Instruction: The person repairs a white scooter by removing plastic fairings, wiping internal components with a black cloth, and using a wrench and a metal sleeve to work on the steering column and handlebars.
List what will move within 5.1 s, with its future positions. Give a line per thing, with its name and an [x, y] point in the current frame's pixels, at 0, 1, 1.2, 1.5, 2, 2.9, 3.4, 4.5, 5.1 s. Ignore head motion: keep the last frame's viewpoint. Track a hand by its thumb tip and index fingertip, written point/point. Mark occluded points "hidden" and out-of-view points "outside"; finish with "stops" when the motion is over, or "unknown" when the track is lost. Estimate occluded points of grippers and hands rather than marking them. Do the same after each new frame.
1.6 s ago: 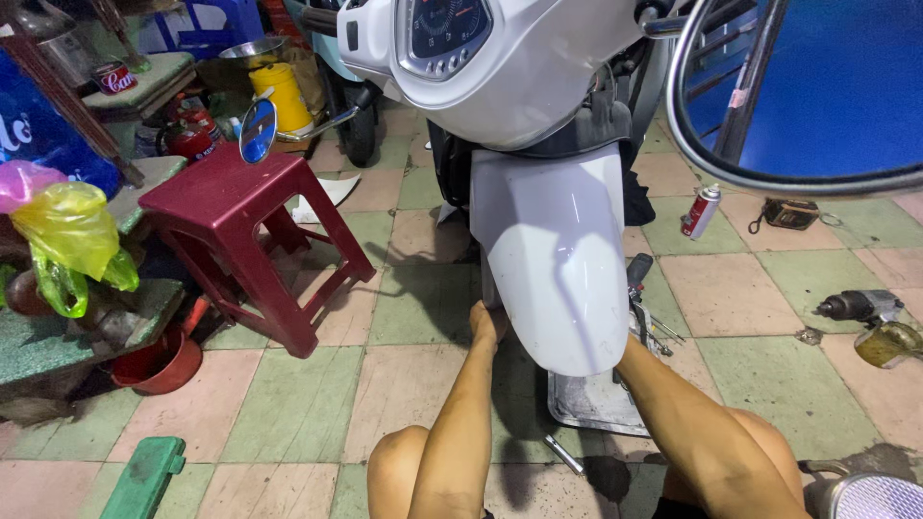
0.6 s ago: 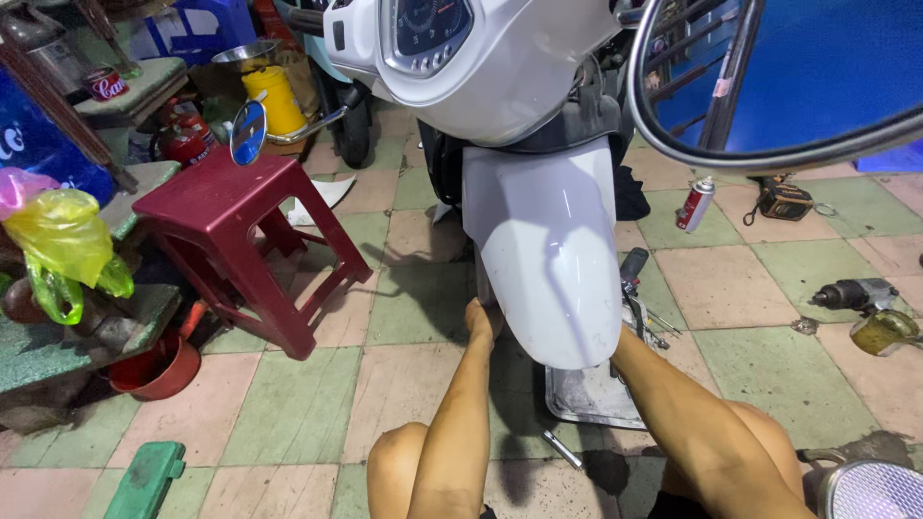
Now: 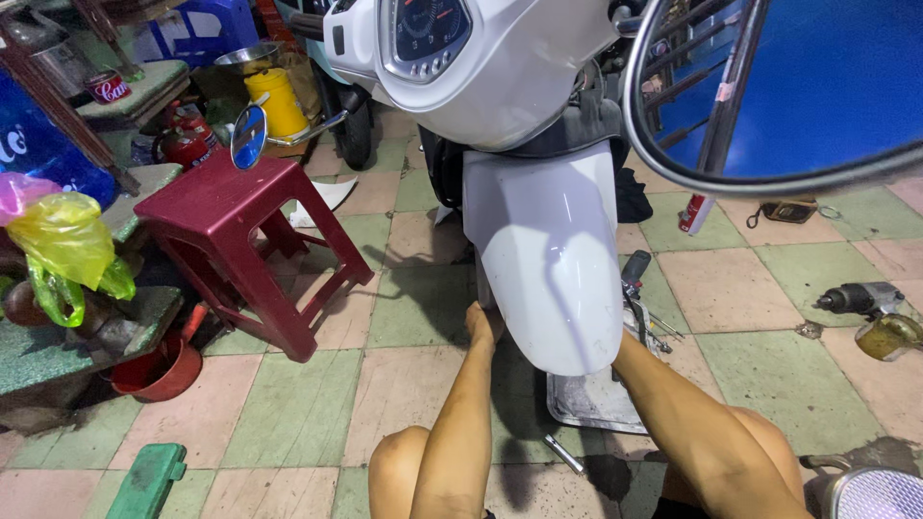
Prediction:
white front fender and fork assembly: [548, 259] [540, 364] stops
left hand: [499, 303]/[494, 304] [439, 216]/[440, 223] outside/[439, 5] outside outside outside outside outside outside

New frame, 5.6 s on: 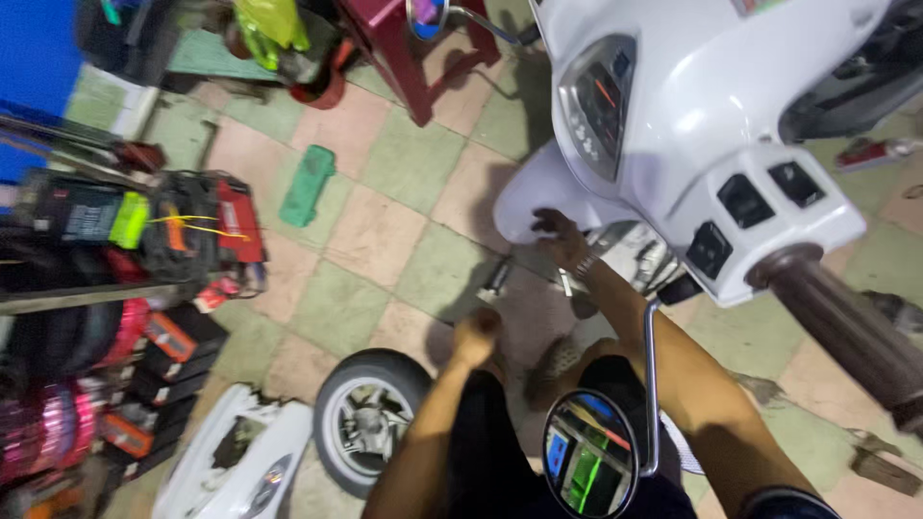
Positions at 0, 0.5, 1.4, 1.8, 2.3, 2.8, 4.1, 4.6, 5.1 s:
white front fender and fork assembly: [545, 199] [545, 199] [604, 210] [626, 221] stops
left hand: [497, 323]/[496, 318] [548, 260]/[545, 255] [574, 199]/[572, 187] [580, 205]/[580, 203] [578, 204]/[580, 200] [577, 205]/[577, 203] [579, 204]/[578, 203] [578, 199]/[581, 195] [573, 193]/[581, 193]
right hand: [539, 247]/[536, 218] [589, 254]/[601, 250] [616, 229]/[627, 229] [623, 231]/[632, 230] [624, 233]/[632, 230] stops

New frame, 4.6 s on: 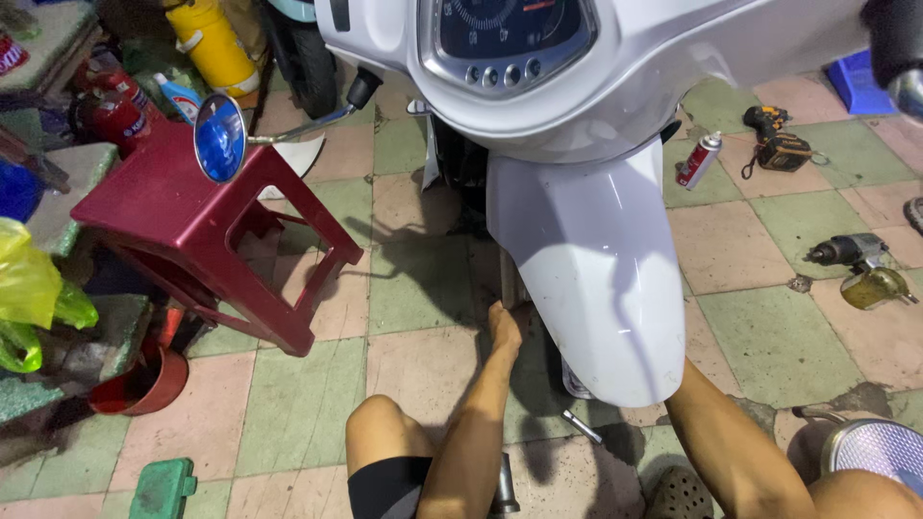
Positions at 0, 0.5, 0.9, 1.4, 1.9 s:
white front fender and fork assembly: [594, 278] [595, 283] [592, 299] [597, 330] [597, 330]
left hand: [525, 301]/[525, 296] [514, 300]/[522, 295] [517, 322]/[495, 304] [668, 113]/[650, 155] unknown
right hand: [611, 290]/[609, 284] [611, 295]/[608, 288] [631, 269]/[627, 268] outside [766, 304]/[713, 299]

